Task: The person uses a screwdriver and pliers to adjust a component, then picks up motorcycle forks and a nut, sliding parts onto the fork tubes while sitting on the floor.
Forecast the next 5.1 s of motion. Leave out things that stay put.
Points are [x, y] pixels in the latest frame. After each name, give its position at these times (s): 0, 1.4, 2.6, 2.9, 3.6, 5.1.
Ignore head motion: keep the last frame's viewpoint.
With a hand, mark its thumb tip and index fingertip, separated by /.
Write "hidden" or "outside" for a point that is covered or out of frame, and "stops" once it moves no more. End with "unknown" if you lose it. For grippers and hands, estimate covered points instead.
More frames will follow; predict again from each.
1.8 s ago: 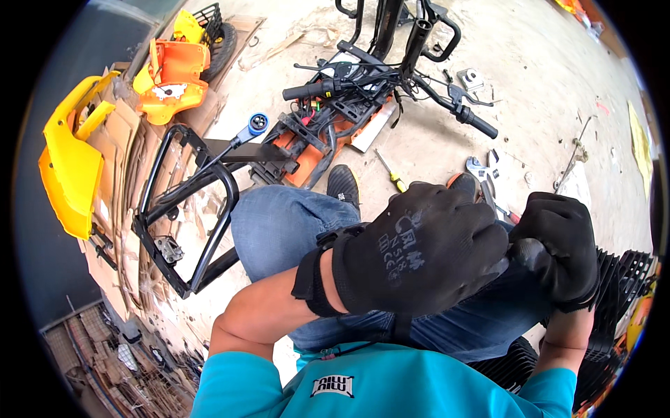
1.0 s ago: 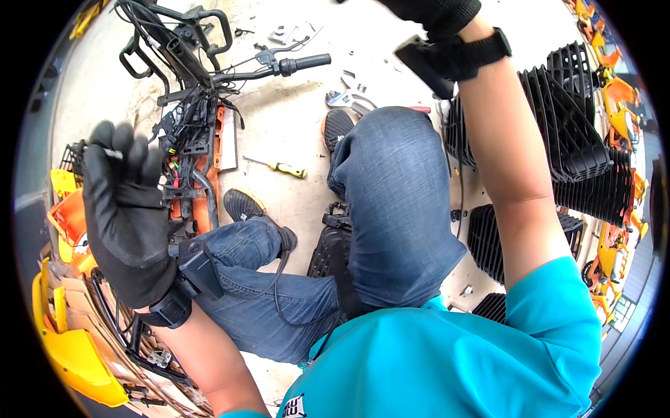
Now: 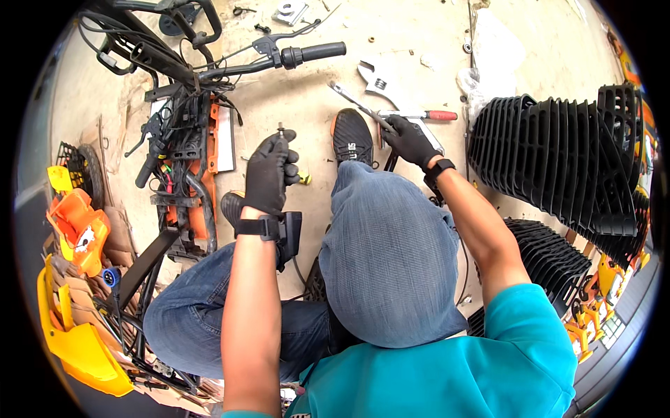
adjustable wrench with dark handle: [368, 112] [336, 137] [330, 138] [334, 127] [334, 128] [325, 121]
small dark bolt: [281, 131] [282, 125] [291, 118] [293, 110] [297, 108] [289, 105]
left hand: [282, 139]/[292, 135] [279, 125]/[290, 130] [287, 132]/[294, 138] [287, 126]/[297, 133] [285, 122]/[296, 129] [272, 124]/[285, 123]
right hand: [385, 134]/[385, 131] [358, 159]/[357, 153] [354, 155]/[360, 147] [361, 145]/[362, 139] [355, 151]/[364, 146] [347, 150]/[351, 135]

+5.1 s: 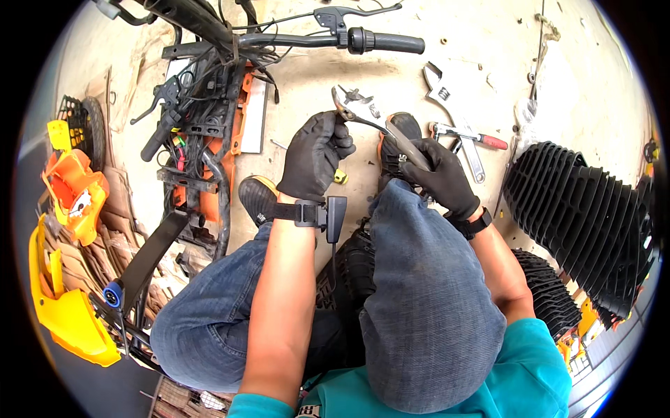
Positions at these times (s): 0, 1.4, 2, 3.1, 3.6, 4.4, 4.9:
adjustable wrench with dark handle: [385, 127] [375, 137] [365, 127] [363, 130] [359, 133] [356, 136] [355, 140]
small dark bolt: [348, 98] hidden [341, 101] [347, 104] [343, 111] [340, 114] [341, 118]
left hand: [323, 116]/[339, 118] [345, 125]/[351, 136] [342, 125]/[345, 136] [347, 126]/[351, 134] [340, 130]/[344, 139] [321, 116]/[335, 140] [312, 121]/[323, 135]
right hand: [404, 167]/[408, 148] [388, 158]/[386, 139] [365, 140]/[361, 126] [361, 142]/[363, 129] [360, 147]/[359, 133] [363, 151]/[360, 139] [360, 148]/[355, 137]

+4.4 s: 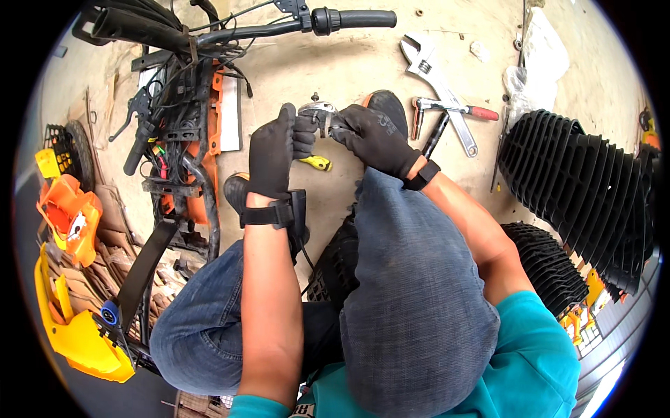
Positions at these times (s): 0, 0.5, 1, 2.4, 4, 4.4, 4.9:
adjustable wrench with dark handle: [333, 120] [332, 125] [340, 114] [343, 105] [270, 289] [234, 380] [224, 342]
small dark bolt: [315, 99] [315, 104] [322, 91] hidden outside outside outside
left hand: [293, 104]/[312, 127] [286, 111]/[299, 123] [299, 107]/[316, 116] [319, 118]/[328, 112] [277, 288]/[263, 232] [265, 400]/[209, 362] [254, 363]/[200, 319]
right hand: [343, 135]/[339, 123] [339, 133]/[332, 122] [345, 128]/[340, 113] [356, 119]/[355, 112] outside outside outside

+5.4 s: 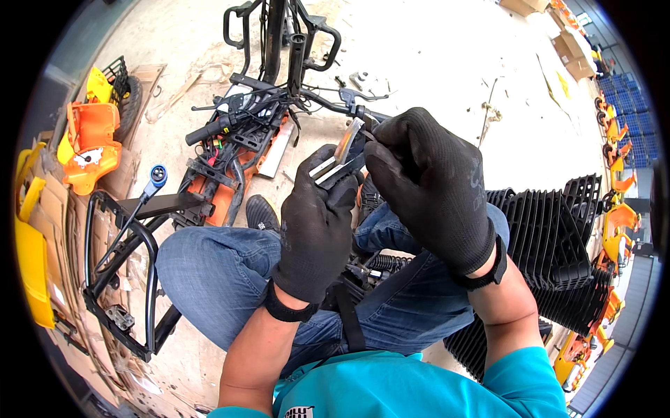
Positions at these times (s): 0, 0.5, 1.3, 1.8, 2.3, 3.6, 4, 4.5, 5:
adjustable wrench with dark handle: [340, 167] [344, 169] [335, 164] [335, 174] [353, 208] [357, 205] [359, 205] [355, 212] [370, 216]
small dark bolt: [370, 136] [373, 137] [363, 134] [373, 144] [397, 138] [365, 138] [363, 135] [349, 140] [379, 148]
left hand: [347, 185]/[335, 151] [353, 185]/[343, 157] [338, 177]/[336, 168] [351, 174]/[346, 170] [366, 194]/[374, 182] [338, 173]/[381, 194] [334, 173]/[382, 193] [331, 169]/[378, 206] [361, 180]/[389, 206]
right hand: [376, 152]/[390, 144] [377, 150]/[390, 142] [352, 173]/[373, 108] [346, 144]/[346, 120] [365, 137]/[343, 126] [402, 138]/[381, 129] [399, 141]/[380, 132] [389, 151]/[374, 144] [405, 150]/[390, 146]

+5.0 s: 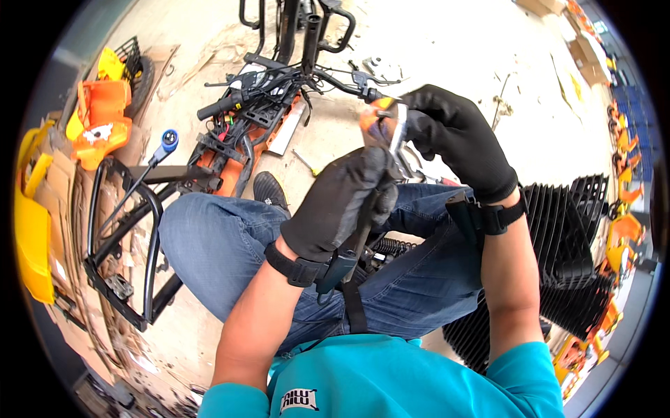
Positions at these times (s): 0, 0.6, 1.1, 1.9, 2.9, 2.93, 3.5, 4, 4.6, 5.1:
adjustable wrench with dark handle: [377, 183] [414, 159] [369, 176] [346, 187] [295, 167] [296, 167] [313, 178] [318, 180] [321, 180] [325, 176]
yellow-handled screwdriver: [311, 169] [311, 169] [311, 169] [311, 169] [311, 169] [311, 169] [311, 169] [366, 128] [395, 100] [396, 110]
small dark bolt: [388, 117] [421, 129] [369, 112] [379, 119] [348, 92] [349, 92] [335, 128] [333, 129] [337, 133] hidden
left hand: [370, 146]/[396, 175] [400, 166]/[406, 177] [354, 137]/[388, 173] [342, 144]/[382, 176] [309, 143]/[344, 152] [316, 138]/[348, 148] [321, 142]/[338, 158] [319, 139]/[333, 153] [324, 142]/[336, 156] [330, 136]/[339, 151]
right hand: [413, 120]/[399, 117] [428, 127]/[411, 114] [399, 122]/[382, 116] [411, 111]/[383, 115] [505, 64]/[470, 60] [538, 76]/[506, 67] [343, 187]/[342, 170] [346, 173]/[349, 173] [375, 151]/[373, 153] [385, 148]/[387, 145]

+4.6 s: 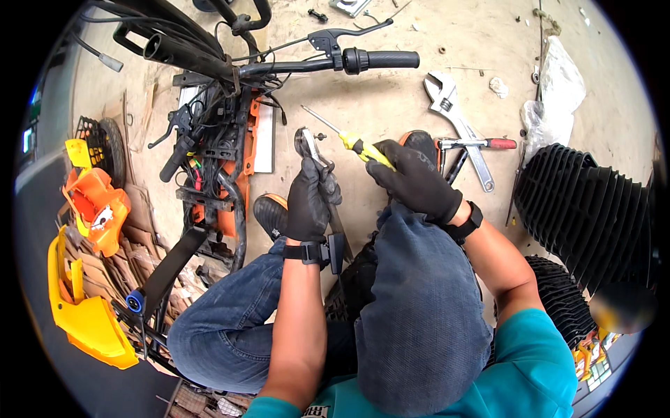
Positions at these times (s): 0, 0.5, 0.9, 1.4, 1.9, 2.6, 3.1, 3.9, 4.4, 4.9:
adjustable wrench with dark handle: [326, 188] [327, 180] [325, 181] [336, 185] [327, 194] [351, 188] [344, 199] [347, 210] stops
yellow-handled screwdriver: [351, 143] [378, 134] [351, 155] [385, 110] [357, 124] [360, 115] stops
small dark bolt: [318, 136] hidden hidden hidden hidden hidden hidden [382, 145] hidden hidden
left hand: [304, 159]/[327, 169] [307, 150]/[329, 160] [301, 150]/[328, 158] [314, 154]/[342, 165] [302, 159]/[320, 162] [358, 164]/[368, 171] [350, 166]/[362, 175] [341, 228]/[331, 232] [354, 169]/[352, 167] [395, 155]/[392, 146]
right hand: [372, 166]/[374, 158] [388, 152]/[393, 139] [381, 156]/[385, 144] [399, 136]/[400, 124] [374, 143]/[373, 126] [365, 148]/[351, 133] [378, 133]/[373, 130] [383, 140]/[378, 142] [384, 149]/[376, 151] [421, 146]/[408, 146]

